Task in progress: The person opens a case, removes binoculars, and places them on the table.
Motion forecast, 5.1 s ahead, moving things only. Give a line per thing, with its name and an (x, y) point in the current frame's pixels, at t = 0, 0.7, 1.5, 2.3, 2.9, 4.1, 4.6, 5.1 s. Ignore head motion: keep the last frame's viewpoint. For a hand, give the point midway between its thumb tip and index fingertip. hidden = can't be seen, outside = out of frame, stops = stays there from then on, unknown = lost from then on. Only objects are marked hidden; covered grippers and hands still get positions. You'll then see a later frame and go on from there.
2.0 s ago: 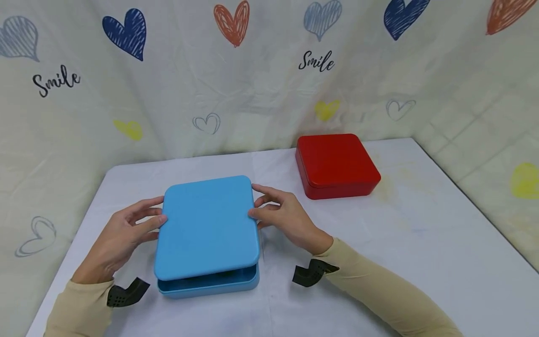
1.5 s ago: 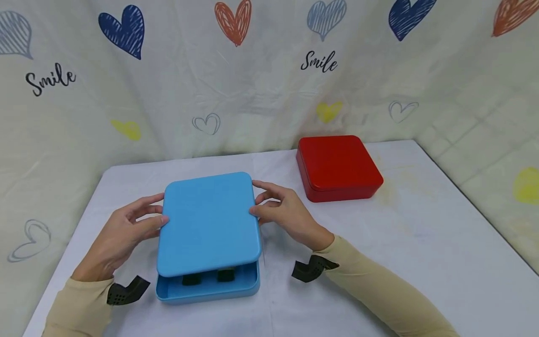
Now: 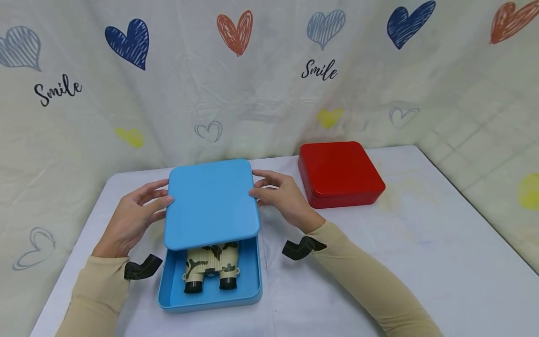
light blue square lid: (212, 203) (213, 195) (214, 184) (216, 175) (218, 174) (216, 182) (216, 185) (216, 188)
left hand: (175, 189) (175, 183) (177, 173) (182, 167) (187, 167) (189, 179) (190, 184) (190, 186)
right hand: (258, 181) (258, 176) (260, 168) (261, 162) (260, 162) (255, 170) (254, 175) (254, 177)

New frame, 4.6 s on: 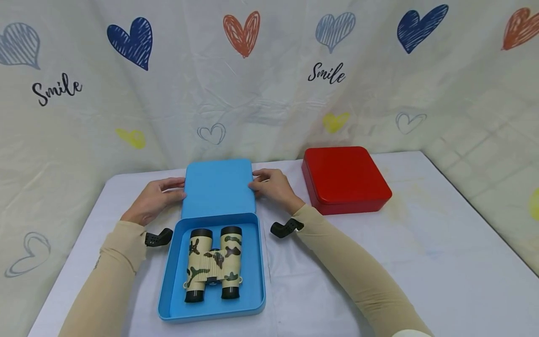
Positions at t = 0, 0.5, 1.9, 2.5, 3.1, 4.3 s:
left hand: (192, 187) (192, 189) (191, 195) (189, 197) (183, 208) (180, 230)
right hand: (258, 179) (257, 181) (258, 186) (259, 189) (258, 199) (254, 208)

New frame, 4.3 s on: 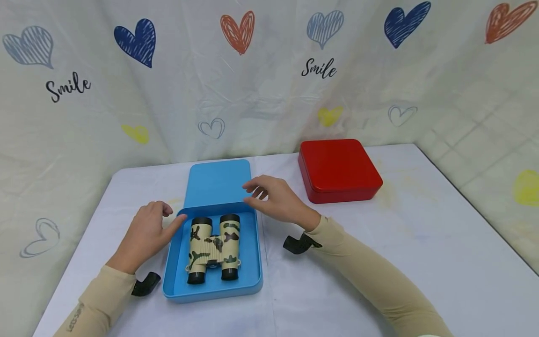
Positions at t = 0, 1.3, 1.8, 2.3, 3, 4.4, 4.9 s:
right hand: (251, 195) (227, 222) (219, 229) (214, 237) (211, 244) (218, 255) (217, 257)

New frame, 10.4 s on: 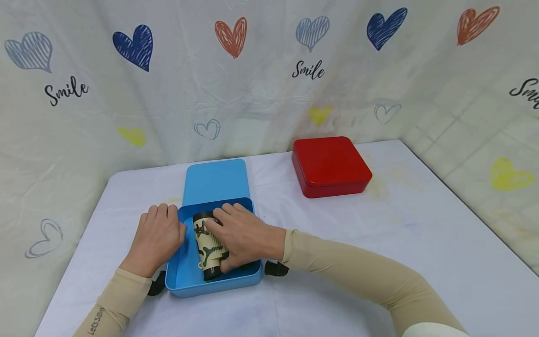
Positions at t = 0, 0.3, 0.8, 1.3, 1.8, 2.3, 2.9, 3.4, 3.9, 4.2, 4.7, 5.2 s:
camouflage binoculars: (224, 242) (225, 241) (227, 238) (231, 234) (237, 230) (241, 229) (249, 227) (255, 225) (262, 222) (266, 221) (273, 217) (279, 215)
right hand: (219, 248) (219, 247) (221, 244) (226, 241) (231, 236) (236, 236) (243, 234) (250, 232) (258, 229) (263, 227) (269, 225) (274, 222)

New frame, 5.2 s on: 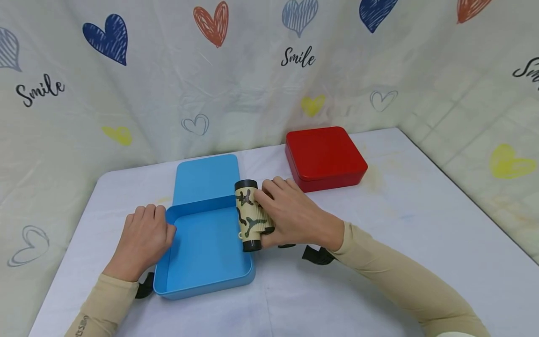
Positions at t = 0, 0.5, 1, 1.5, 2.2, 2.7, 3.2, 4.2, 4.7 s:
camouflage binoculars: (268, 213) (272, 214) (277, 216) (278, 221) (278, 226) (279, 228) stops
right hand: (263, 221) (268, 221) (273, 223) (274, 228) (274, 232) (274, 233) stops

